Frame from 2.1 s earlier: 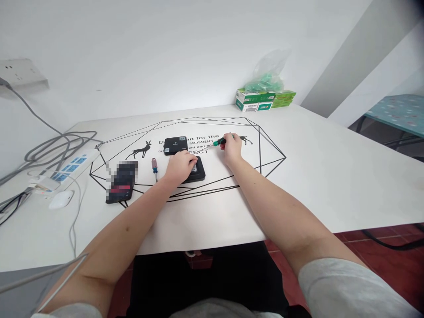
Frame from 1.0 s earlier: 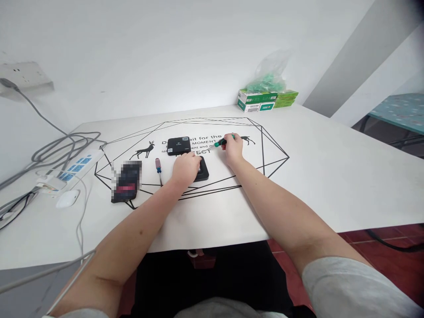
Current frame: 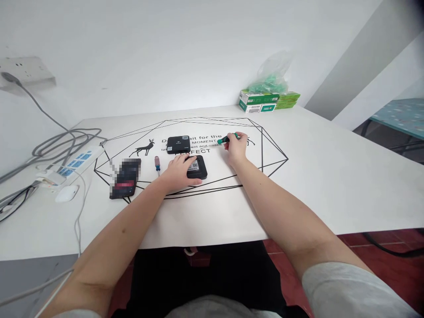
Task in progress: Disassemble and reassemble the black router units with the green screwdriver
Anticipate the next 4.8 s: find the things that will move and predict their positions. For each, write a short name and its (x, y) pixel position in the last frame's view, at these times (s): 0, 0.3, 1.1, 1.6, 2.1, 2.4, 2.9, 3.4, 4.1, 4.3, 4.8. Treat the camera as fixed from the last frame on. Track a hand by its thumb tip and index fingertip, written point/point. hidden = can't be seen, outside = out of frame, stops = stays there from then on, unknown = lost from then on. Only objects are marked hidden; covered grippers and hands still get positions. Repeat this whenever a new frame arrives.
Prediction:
green and black screwdriver: (223, 140) (222, 139) (209, 141) (208, 144) stops
black router unit: (194, 168) (198, 166) (199, 173) stops
left hand: (201, 181)/(196, 159) (206, 179)/(199, 158) (198, 187)/(197, 161) (201, 189)/(199, 162) (201, 193)/(190, 158) stops
right hand: (228, 134)/(236, 134) (228, 128)/(234, 132) (204, 139)/(208, 126) (200, 142)/(203, 129) (206, 141)/(206, 133) (212, 136)/(212, 132) (212, 136)/(209, 133) (213, 133)/(210, 130) (212, 135)/(209, 132) (206, 139)/(209, 132) (210, 136)/(212, 133)

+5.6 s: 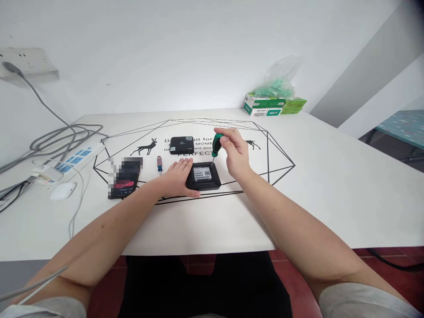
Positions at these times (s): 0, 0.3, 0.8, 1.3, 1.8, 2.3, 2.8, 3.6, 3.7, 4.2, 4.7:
green and black screwdriver: (215, 147) (215, 147) (217, 148) (215, 147) (200, 160) (192, 165) (195, 162) stops

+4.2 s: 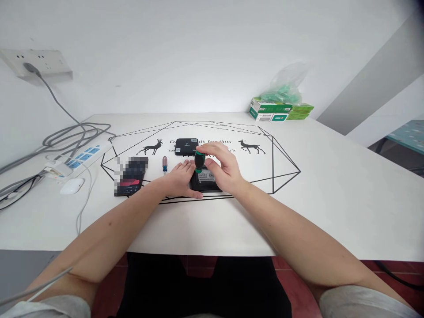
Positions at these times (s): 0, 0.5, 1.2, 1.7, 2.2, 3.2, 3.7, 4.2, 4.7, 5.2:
green and black screwdriver: (199, 164) (200, 163) (201, 164) (201, 164) (202, 164) (199, 163) (200, 165) (198, 162) (208, 152) (207, 155)
black router unit: (206, 178) (206, 178) (206, 179) (206, 179) (206, 179) (206, 179) (206, 178) (206, 179) (215, 187) (216, 187)
left hand: (204, 198)/(199, 166) (205, 198)/(199, 162) (205, 197)/(200, 163) (204, 197)/(200, 162) (204, 197)/(200, 160) (204, 197)/(201, 162) (204, 197)/(198, 167) (204, 197)/(199, 164) (211, 210)/(205, 169) (209, 209)/(205, 167)
right hand: (207, 158)/(195, 152) (205, 155)/(200, 149) (202, 158)/(197, 152) (204, 155)/(199, 150) (201, 157)/(203, 151) (200, 157)/(202, 152) (201, 159)/(199, 154) (197, 163)/(197, 149) (206, 152)/(208, 138) (211, 148)/(208, 142)

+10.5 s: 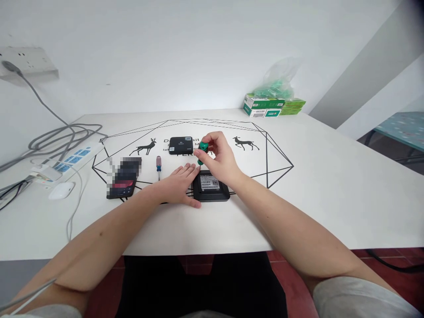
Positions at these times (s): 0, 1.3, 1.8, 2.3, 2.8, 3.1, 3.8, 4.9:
green and black screwdriver: (201, 155) (232, 179) stops
black router unit: (211, 185) (211, 185) (201, 177) (191, 173) (202, 167) (204, 159) (205, 147) (206, 144)
right hand: (196, 151)/(202, 143) (205, 187)/(208, 176) (205, 190)/(186, 157) (194, 192)/(182, 161) (205, 182)/(196, 159) (204, 172)/(201, 154) (208, 154)/(206, 146) (207, 152)/(208, 145)

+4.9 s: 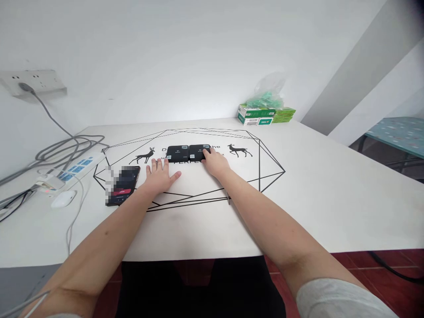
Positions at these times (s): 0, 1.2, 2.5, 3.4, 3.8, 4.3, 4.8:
green and black screwdriver: (227, 193) (227, 193) (212, 150) (199, 161) stops
black router unit: (178, 154) (177, 164) (196, 187) (210, 194) stops
left hand: (180, 171)/(165, 160) (192, 179)/(182, 154) (190, 203)/(191, 165) (206, 219)/(202, 174) stops
right hand: (203, 160)/(204, 153) (212, 161)/(213, 157) (208, 139)/(215, 130) (191, 157)/(196, 145) (188, 160)/(194, 149) (190, 158)/(195, 149) (205, 154)/(193, 152)

